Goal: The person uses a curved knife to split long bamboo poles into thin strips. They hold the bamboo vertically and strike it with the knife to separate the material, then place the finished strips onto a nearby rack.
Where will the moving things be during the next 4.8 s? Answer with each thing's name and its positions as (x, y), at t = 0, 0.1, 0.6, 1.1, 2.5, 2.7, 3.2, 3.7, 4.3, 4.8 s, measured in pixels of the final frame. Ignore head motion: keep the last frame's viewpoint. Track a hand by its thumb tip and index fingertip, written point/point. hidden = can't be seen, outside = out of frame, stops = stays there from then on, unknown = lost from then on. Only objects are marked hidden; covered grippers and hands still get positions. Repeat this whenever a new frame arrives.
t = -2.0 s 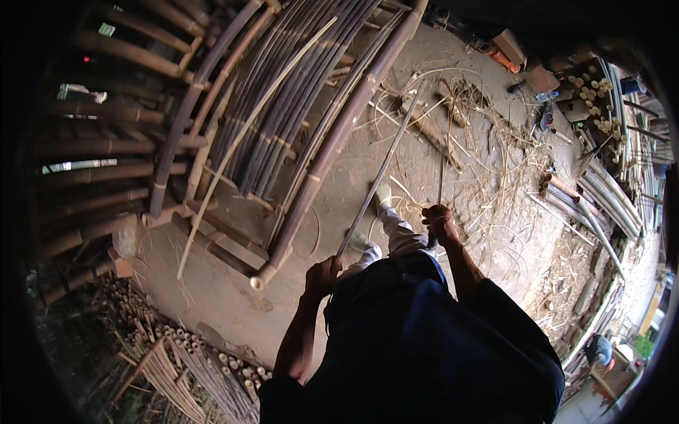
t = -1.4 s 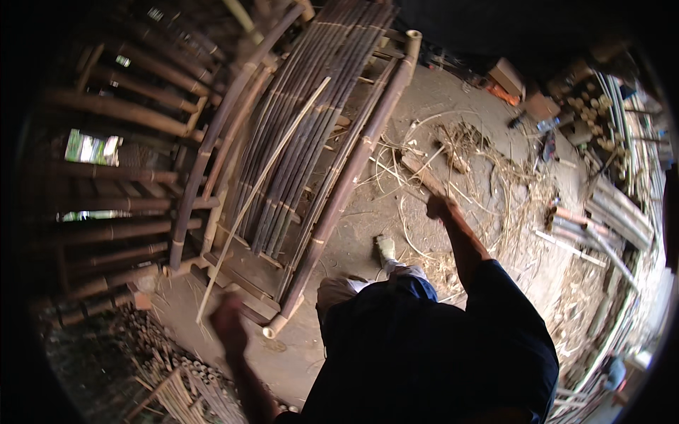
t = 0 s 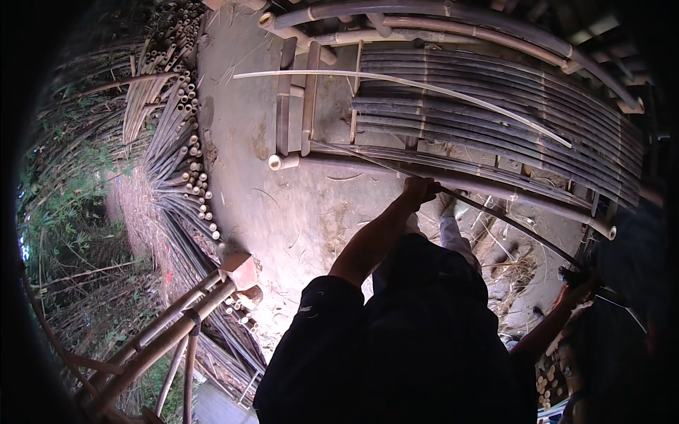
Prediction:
curved knife: (590, 284) (591, 282) (585, 262) (582, 227) (528, 195) (516, 201) (537, 232) (572, 193) hidden hidden
long dark bamboo strip: (448, 192) (449, 191) (474, 200) (500, 187) hidden hidden hidden hidden hidden hidden
left hand: (432, 177)/(433, 179) (433, 176)/(434, 179) (419, 172)/(420, 177) (457, 180)/(445, 174) (447, 180)/(448, 158) (433, 181)/(432, 157) (414, 165)/(405, 148) (402, 154)/(391, 145) (391, 155)/(385, 152) (343, 147)/(334, 141)
right hand: (586, 273)/(592, 270) (585, 270)/(593, 266) (590, 247)/(587, 247) (576, 212)/(573, 212) (541, 185)/(533, 192) (527, 196)/(517, 199) (525, 244)/(541, 235) (570, 209)/(575, 193) (468, 297)/(476, 292) (456, 287)/(463, 287)

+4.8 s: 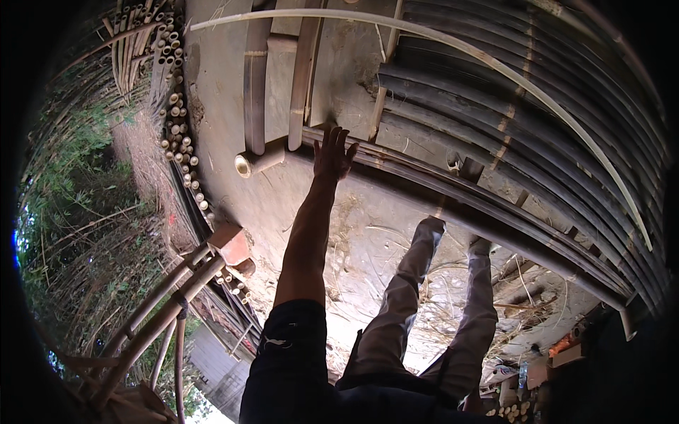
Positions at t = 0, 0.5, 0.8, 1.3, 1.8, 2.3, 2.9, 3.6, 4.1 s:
curved knife: hidden hidden hidden (452, 339) (489, 421) outside outside outside outside
long bamboo strip with a pale face: (477, 55) (477, 55) (477, 55) (508, 123) (465, 185) (505, 225) (508, 257) (505, 233) (523, 261)
left hand: (356, 141)/(343, 126) (396, 151)/(377, 129) (468, 80)/(468, 35) (518, 163)/(519, 147) outside outside outside outside outside
right hand: (464, 351)/(472, 347) (463, 348)/(468, 348) (450, 352)/(451, 355) (439, 348)/(432, 353) outside/(471, 410) outside outside outside outside

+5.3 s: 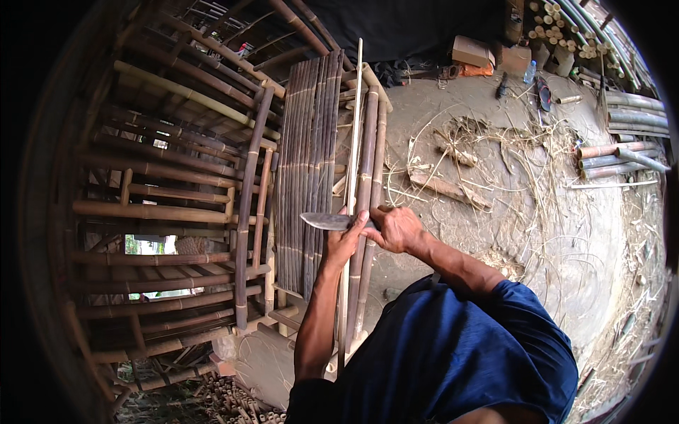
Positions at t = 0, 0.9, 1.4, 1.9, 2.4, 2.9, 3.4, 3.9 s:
curved knife: (342, 222) (478, 60) (381, 174) (470, 91) (440, 254) (419, 285) (394, 313) (422, 239)
long bamboo strip with a pale face: (349, 217) (382, 224) (373, 222) (411, 234) (254, 309) (376, 338) (386, 331) (404, 312)
left hand: (363, 213)/(360, 206) (341, 333)/(351, 332) (385, 240)/(370, 215) (361, 367)/(352, 336) (281, 331)/(285, 322) (389, 378)/(377, 363) (398, 345)/(395, 327) (406, 357)/(402, 337)
right hand: (360, 233)/(375, 219) (485, 79)/(490, 94) (396, 189)/(413, 197) (483, 107)/(492, 115) (428, 269)/(428, 271) (400, 294)/(399, 300) (409, 319)/(424, 301) (433, 264)/(451, 253)

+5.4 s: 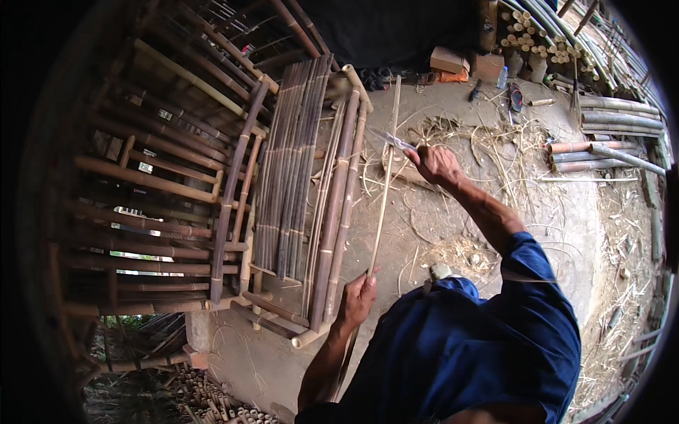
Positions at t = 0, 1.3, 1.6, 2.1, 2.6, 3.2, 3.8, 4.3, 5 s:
curved knife: (401, 145) (396, 172) (395, 175) (387, 221) (368, 219) (420, 154) (379, 171) (379, 136) (391, 226)
long bamboo strip with a pale face: (377, 238) (373, 238) (382, 250) (375, 246) (364, 244) (391, 239) (364, 246) (364, 237) (383, 249)
left hand: (372, 281)/(377, 272) (337, 331)/(348, 338) (372, 295)/(373, 300) (382, 288)/(371, 265) (364, 327)/(348, 298) (349, 334)/(341, 309) (366, 277)/(359, 261) (364, 327)/(357, 309) (386, 272)/(375, 262)
right hand: (404, 166)/(426, 163) (384, 189)/(388, 200) (399, 188)/(418, 190) (393, 234)/(405, 232) (388, 219)/(402, 218) (409, 160)/(406, 174) (386, 187)/(403, 193) (392, 146)/(406, 153) (381, 236)/(384, 247)

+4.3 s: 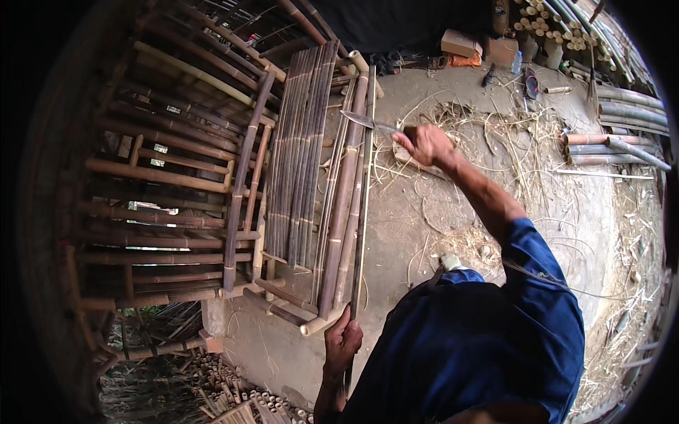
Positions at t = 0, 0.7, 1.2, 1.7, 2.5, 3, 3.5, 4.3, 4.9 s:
curved knife: (380, 126) (393, 219) (407, 138) (413, 171) (472, 112) (385, 212) (410, 144) (403, 207) (392, 248)
long bamboo strip with a pale face: (362, 233) (385, 242) (379, 234) (389, 238) (422, 227) (387, 223) (390, 242) (389, 248) (397, 256)
left hand: (358, 324)/(354, 305) (386, 267)/(377, 255) (374, 281)/(378, 280) (394, 256)/(389, 245) (364, 342)/(363, 326) (389, 227)/(394, 222) (379, 316)/(383, 305) (376, 290)/(390, 298) (408, 261)/(407, 261)
right hand: (393, 138)/(410, 144) (383, 230)/(387, 240) (407, 150)/(425, 158) (415, 183)/(428, 187) (459, 108)/(457, 117) (404, 209)/(419, 203) (427, 148)/(443, 153) (396, 203)/(398, 212) (409, 247)/(420, 236)

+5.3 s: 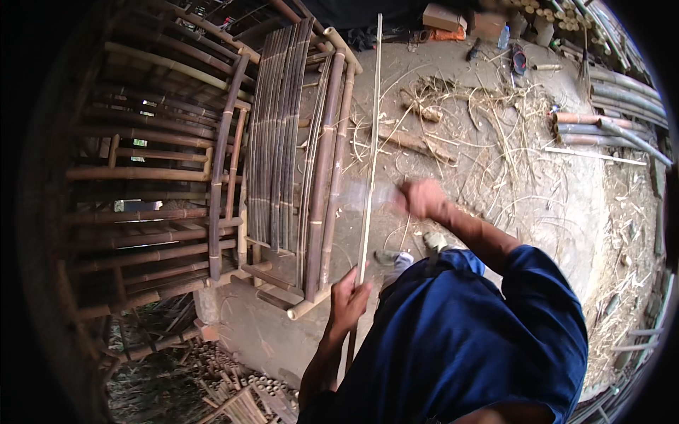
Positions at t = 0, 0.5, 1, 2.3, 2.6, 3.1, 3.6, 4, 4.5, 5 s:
curved knife: (373, 194) (358, 189) (399, 112) (413, 79) (431, 92) (381, 214) (388, 98) (394, 53) (383, 24) (358, 15)
long bamboo strip with a pale face: (365, 233) (354, 233) (384, 212) (367, 254) (352, 278) (365, 277) (354, 240) (332, 191) (326, 144) (327, 114)
left hand: (370, 283)/(364, 261) (364, 319)/(360, 302) (357, 334)/(353, 320) (344, 335)/(351, 326) (344, 319)/(348, 312) (359, 304)/(365, 300) (340, 290)/(345, 282) (316, 260)/(319, 248) (295, 221)/(300, 216) (286, 181)/(288, 174)
right hand: (389, 198)/(405, 189) (380, 181)/(397, 170) (387, 124)/(388, 137) (430, 95)/(438, 91) (439, 96)/(447, 98) (398, 185)/(414, 183) (399, 113)/(415, 107) (383, 66)/(398, 67) (371, 30)/(375, 38) (367, 15)/(373, 16)

